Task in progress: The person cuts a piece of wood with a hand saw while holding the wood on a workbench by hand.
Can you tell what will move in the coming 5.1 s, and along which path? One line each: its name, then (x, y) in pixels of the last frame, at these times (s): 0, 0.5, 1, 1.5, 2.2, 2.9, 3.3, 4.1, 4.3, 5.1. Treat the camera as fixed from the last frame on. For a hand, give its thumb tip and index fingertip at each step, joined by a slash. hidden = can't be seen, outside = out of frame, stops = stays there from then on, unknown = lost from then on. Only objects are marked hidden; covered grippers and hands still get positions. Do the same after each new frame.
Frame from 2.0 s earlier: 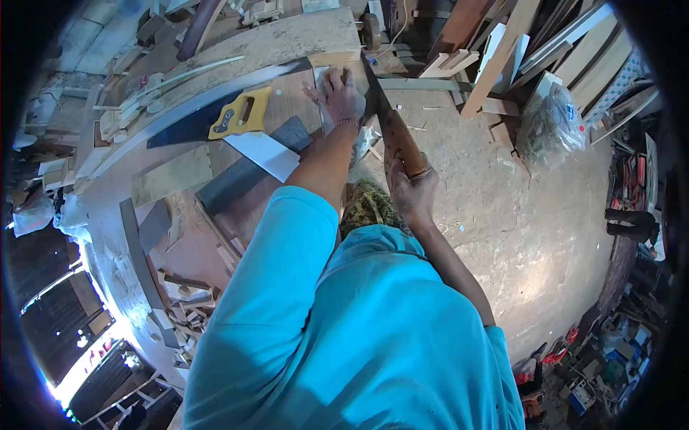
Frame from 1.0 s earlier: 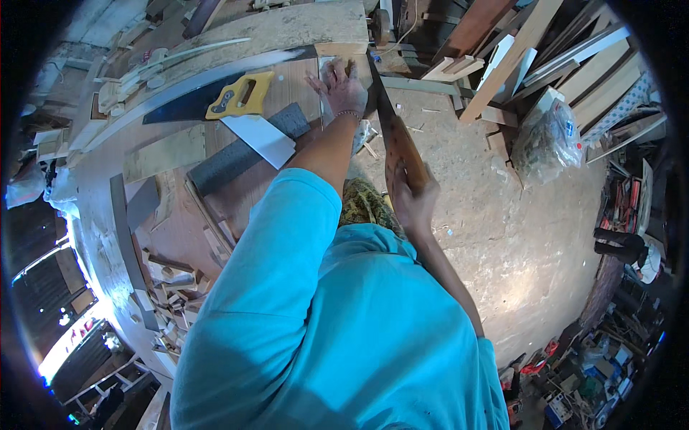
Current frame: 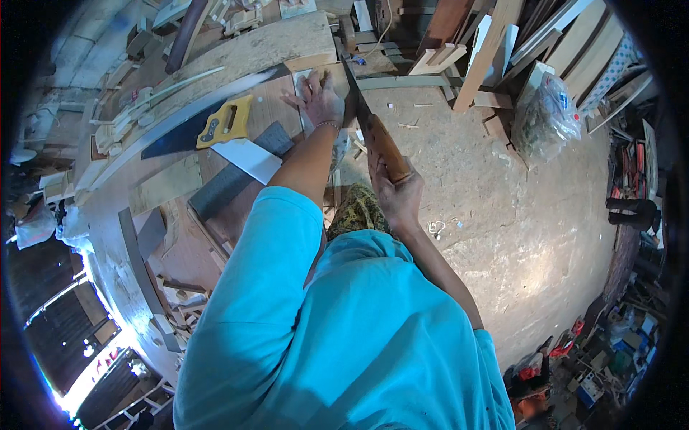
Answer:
hand saw with brown wooden handle: (370, 123) (367, 118) (371, 124) (371, 120) (378, 145) (374, 120) (376, 126) (384, 142) (376, 122) (377, 120)
right hand: (381, 170)/(385, 162) (374, 166)/(379, 158) (377, 174)/(384, 168) (383, 164)/(386, 160) (387, 195)/(391, 191) (380, 168)/(386, 163) (389, 176)/(393, 166) (395, 195)/(401, 184) (387, 171)/(392, 159) (386, 168)/(391, 162)

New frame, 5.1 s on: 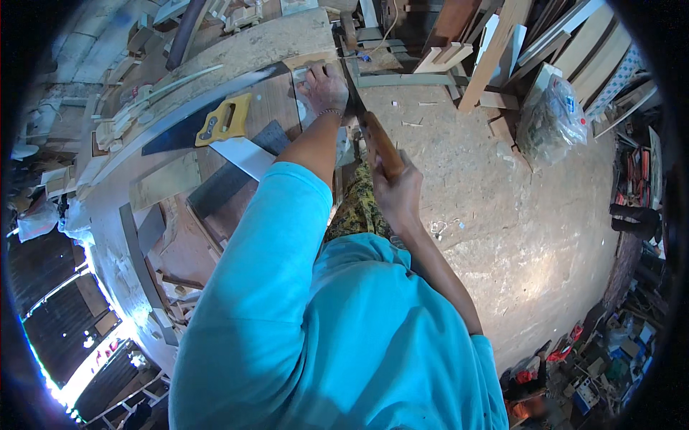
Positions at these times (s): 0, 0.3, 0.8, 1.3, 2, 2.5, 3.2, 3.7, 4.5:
hand saw with brown wooden handle: (369, 120) (376, 148) (370, 141) (369, 130) (376, 149) (382, 157) (369, 128) (378, 150) (375, 136)
right hand: (378, 169)/(384, 163) (387, 204)/(394, 194) (383, 198)/(388, 187) (385, 182)/(390, 176) (387, 203)/(394, 197) (389, 213)/(399, 204) (381, 182)/(387, 173) (393, 204)/(398, 194) (389, 189)/(394, 180)

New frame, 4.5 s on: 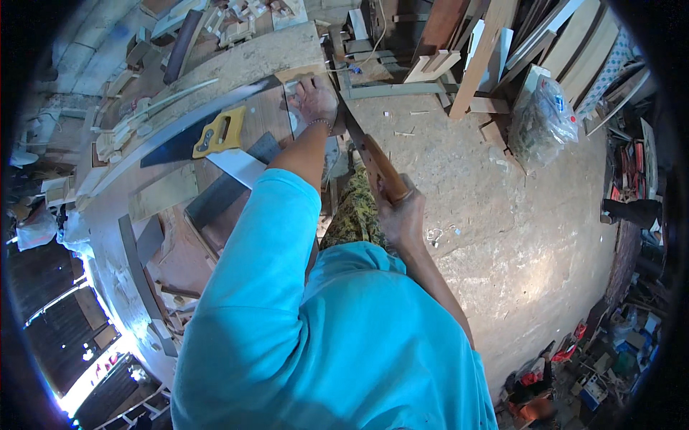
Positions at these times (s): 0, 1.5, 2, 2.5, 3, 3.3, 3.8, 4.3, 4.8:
hand saw with brown wooden handle: (367, 144) (375, 161) (380, 156) (374, 166) (368, 146) (377, 156) (371, 158) (367, 153) (368, 154)
right hand: (381, 195)/(386, 186) (389, 216)/(395, 206) (393, 209)/(400, 203) (391, 220)/(396, 207) (383, 198)/(389, 187) (387, 214)/(394, 205) (388, 211)/(394, 205) (381, 196)/(387, 191) (382, 194)/(390, 189)

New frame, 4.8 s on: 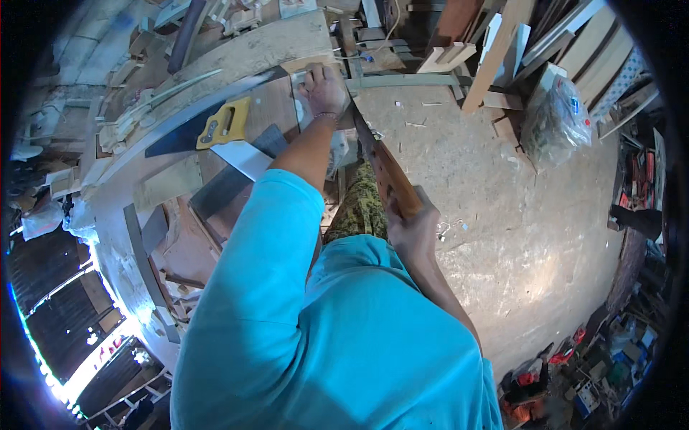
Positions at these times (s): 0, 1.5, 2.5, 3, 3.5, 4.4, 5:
hand saw with brown wooden handle: (378, 152) (383, 142) (387, 149) (385, 152) (400, 151) (400, 151) (395, 130)
short pale wooden board: (344, 107) (307, 94) (322, 106) (320, 109) (327, 114) (328, 116) (327, 122)
left hand: (334, 81)/(328, 71) (329, 90)/(328, 76) (336, 146)/(329, 126) (328, 141)/(306, 121) (323, 136)/(306, 118) (332, 141)/(328, 127) (314, 131)/(308, 120)
right hand: (390, 195)/(399, 189) (390, 166)/(390, 165) (400, 175)/(401, 178) (400, 174)/(403, 180) (411, 172)/(410, 175) (409, 172)/(410, 178) (403, 158)/(406, 160)

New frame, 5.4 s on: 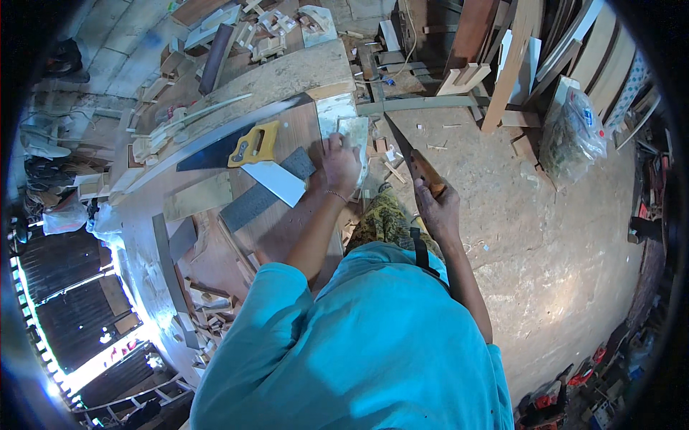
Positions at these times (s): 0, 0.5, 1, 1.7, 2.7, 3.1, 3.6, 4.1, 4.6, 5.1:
hand saw with brown wooden handle: (413, 158) (405, 159) (421, 156) (427, 175) (409, 196) (406, 206) (385, 130) (364, 114) stops
short pale wooden board: (353, 143) (353, 154) (351, 136) (359, 141) (376, 191) (379, 206) (382, 155) (368, 146) stops
left hand: (363, 153)/(346, 132) (358, 146)/(336, 118) (360, 152)/(360, 148) (367, 160)/(374, 155) (365, 172)/(365, 163) (369, 183)/(368, 172) (371, 127)/(371, 124) (359, 120)/(350, 112) (361, 138)/(362, 122) (361, 135)/(361, 117)
right hand: (417, 183)/(423, 188) (414, 181)/(417, 187) (444, 183)/(438, 197) (461, 212)/(449, 225) (419, 248)/(420, 256) (415, 250)/(418, 259) (391, 149)/(400, 159) (370, 121)/(378, 137) (371, 124)/(377, 139) (368, 127)/(378, 139)

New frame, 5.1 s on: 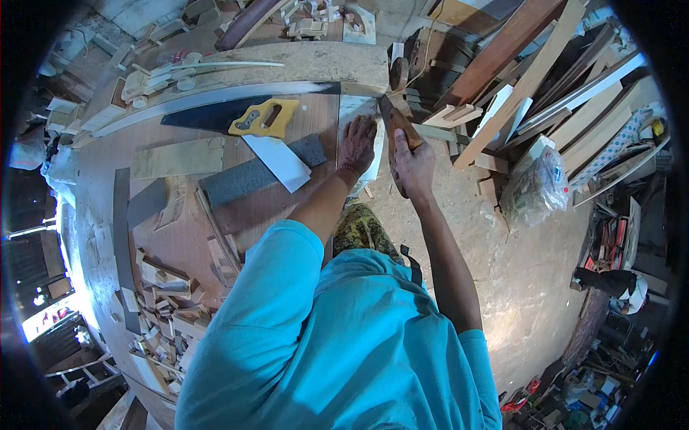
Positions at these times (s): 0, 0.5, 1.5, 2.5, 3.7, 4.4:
hand saw with brown wooden handle: (392, 119) (403, 115) (401, 134) (401, 141) stops
right hand: (398, 133)/(399, 147) (414, 135)/(411, 143) (408, 153)/(406, 156) (404, 167)/(405, 177) (400, 177)/(402, 186) (389, 179)/(394, 186)

